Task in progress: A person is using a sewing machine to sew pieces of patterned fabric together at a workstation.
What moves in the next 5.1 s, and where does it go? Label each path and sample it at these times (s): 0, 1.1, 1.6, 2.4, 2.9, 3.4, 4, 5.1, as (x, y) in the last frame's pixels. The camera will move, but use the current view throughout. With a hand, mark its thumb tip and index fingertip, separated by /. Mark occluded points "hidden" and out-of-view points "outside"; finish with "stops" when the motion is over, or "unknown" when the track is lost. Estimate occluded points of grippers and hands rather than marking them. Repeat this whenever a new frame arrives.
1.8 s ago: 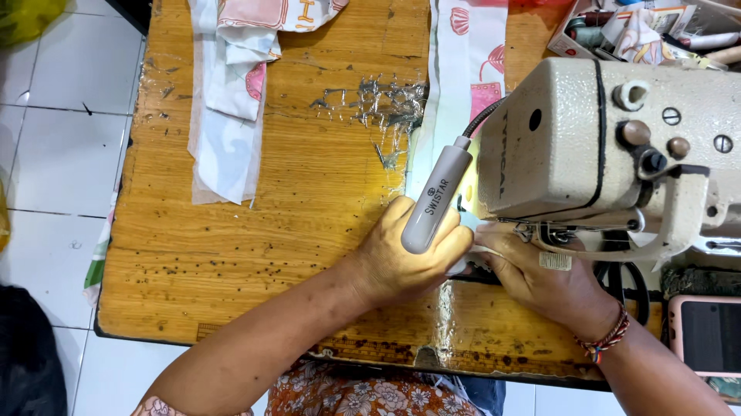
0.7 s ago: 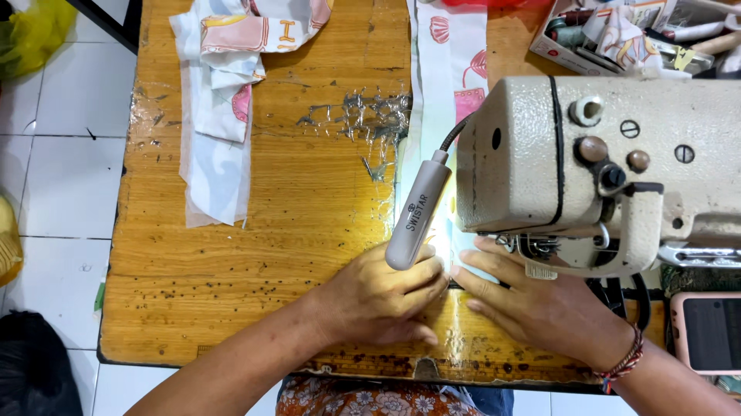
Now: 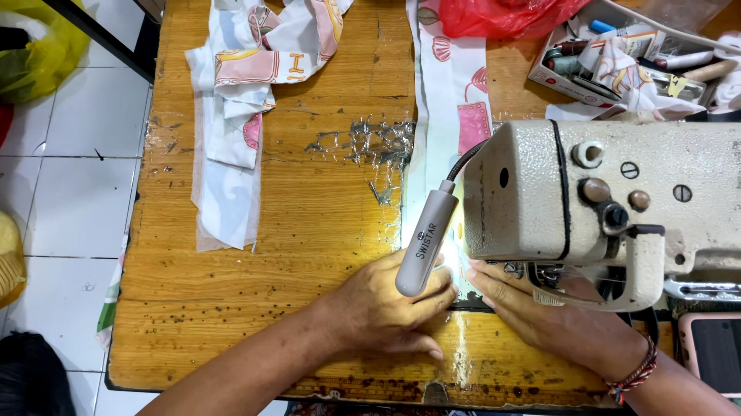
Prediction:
sewn patterned fabric collar: (447, 136) (451, 119) (452, 123) (310, 293) (304, 301) (302, 301) (300, 303) outside
small metal thread snips: hidden hidden hidden hidden (474, 340) (396, 377) (391, 381) (374, 414)
left hand: (447, 360)/(453, 289) (412, 250)/(425, 223) (423, 200)/(429, 204) outside outside outside outside outside/(89, 404)

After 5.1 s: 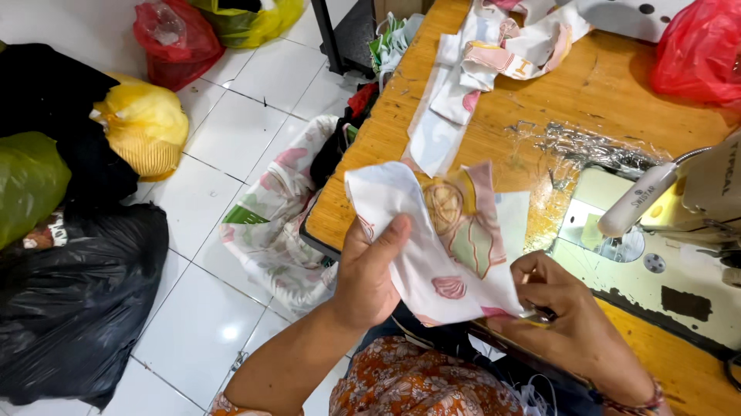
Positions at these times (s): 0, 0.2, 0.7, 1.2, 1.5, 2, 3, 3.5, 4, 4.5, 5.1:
sewn patterned fabric collar: (434, 248) (447, 262) (426, 230) (452, 221) (452, 224) (453, 224) (455, 237) (448, 250) (451, 250) (452, 248) (445, 252)
small metal thread snips: (537, 313) (542, 336) (636, 300) (618, 342) (626, 378) (684, 406) (596, 350) (617, 376) (596, 372) (601, 363) (699, 334)
left hand: (404, 219)/(411, 185) (388, 190)/(392, 154) (330, 141)/(317, 121) (499, 323)/(518, 270) (501, 340)/(514, 291) (588, 314)/(586, 320) (566, 327)/(569, 328) (568, 348)/(571, 349) (570, 342)/(569, 342) (569, 345)/(568, 347) (433, 230)/(441, 214)
right hand: (489, 323)/(507, 320) (501, 368)/(508, 354) (593, 319)/(599, 327) (567, 362)/(591, 315) (607, 372)/(606, 358) (647, 384)/(656, 393) (577, 354)/(605, 363) (610, 381)/(619, 390) (577, 374)/(610, 392) (594, 369)/(615, 380) (552, 346)/(569, 348)

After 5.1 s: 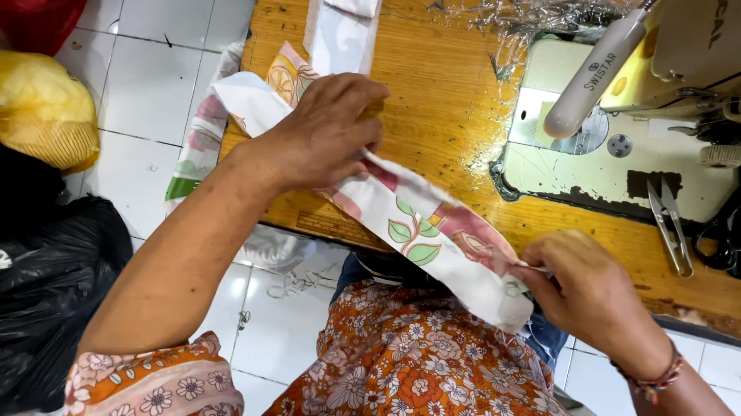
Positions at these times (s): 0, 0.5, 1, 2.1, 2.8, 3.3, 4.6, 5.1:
sewn patterned fabric collar: (382, 196) (456, 223) (456, 231) (448, 230) (453, 223) (449, 229) (432, 229) (419, 228)
left hand: (364, 172)/(368, 151) (319, 205)/(331, 220) (465, 284)/(469, 210) (421, 178)/(424, 189) (80, 112)/(72, 30) (370, 248)/(362, 179) (443, 304)/(450, 222) (504, 335)/(525, 245)
right hand: (514, 272)/(532, 271) (628, 302)/(616, 296) (469, 297)/(493, 220) (554, 278)/(562, 246) (558, 268)/(568, 237) (511, 305)/(528, 235) (586, 310)/(582, 318) (565, 241)/(564, 233)

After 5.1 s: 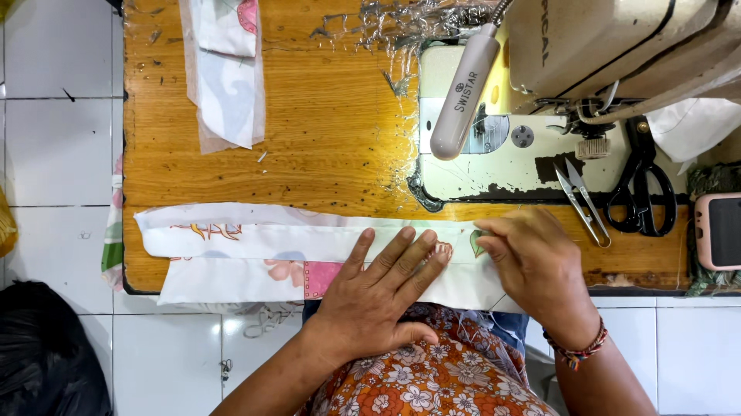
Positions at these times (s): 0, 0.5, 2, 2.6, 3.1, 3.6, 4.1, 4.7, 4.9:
sewn patterned fabric collar: (342, 259) (339, 261) (336, 257) (339, 255) (327, 255) (331, 264) (335, 264) (337, 256) (339, 254)
left hand: (444, 345)/(444, 252) (441, 347)/(444, 257) (454, 270)/(445, 216) (445, 257)/(446, 267) (428, 294)/(436, 277) (369, 312)/(357, 288) (272, 250)/(273, 235) (98, 240)/(109, 248) outside
right hand: (479, 240)/(477, 231) (682, 366)/(688, 359) (481, 276)/(481, 235) (491, 263)/(494, 260) (478, 268)/(483, 245) (415, 337)/(396, 266) (420, 331)/(399, 268) stops

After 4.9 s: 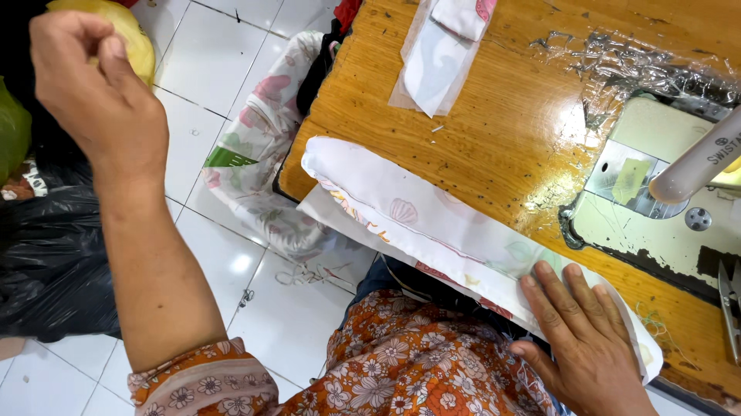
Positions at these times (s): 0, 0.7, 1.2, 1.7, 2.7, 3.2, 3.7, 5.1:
sewn patterned fabric collar: (465, 245) (482, 240) (468, 247) (165, 187) hidden hidden hidden hidden
left hand: (135, 51)/(105, 32) (474, 294)/(481, 234) (352, 188)/(325, 141) (90, 228)/(57, 210) (329, 231)/(321, 223) (371, 121)/(364, 81) (439, 83)/(434, 91) (503, 15)/outside
right hand: (515, 348)/(528, 283) (462, 331)/(480, 256) (638, 362)/(662, 299) (625, 344)/(627, 302) (608, 334)/(612, 303) (598, 321)/(608, 303) stops

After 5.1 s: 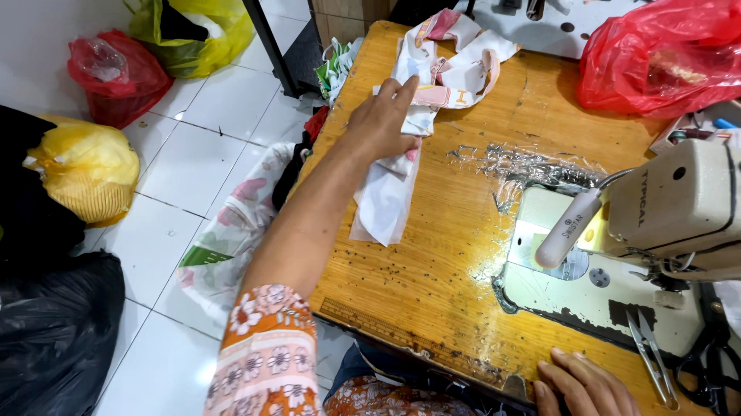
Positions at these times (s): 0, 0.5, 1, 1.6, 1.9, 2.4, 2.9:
patterned fabric strip with orange lettering: (457, 75) (518, 74) stops
white fabric piece with pink print: (405, 136) (405, 136) (414, 114) (500, 87) stops
white fabric strip with sheer interfacing: (386, 185) (386, 185) (386, 185) (386, 185) (386, 185) (394, 141) (389, 131)
left hand: (417, 141)/(410, 84) (448, 96)/(474, 63) (426, 119)/(421, 91) (383, 180)/(383, 188) (365, 234)/(362, 224) (361, 199)/(366, 207) (369, 180)/(373, 183)
right hand: (539, 380)/(542, 364) (530, 404)/(534, 367) (529, 408)/(534, 368) (535, 379)/(540, 361) (538, 372)/(542, 359) (516, 360)/(513, 342) (400, 186)/(397, 185)

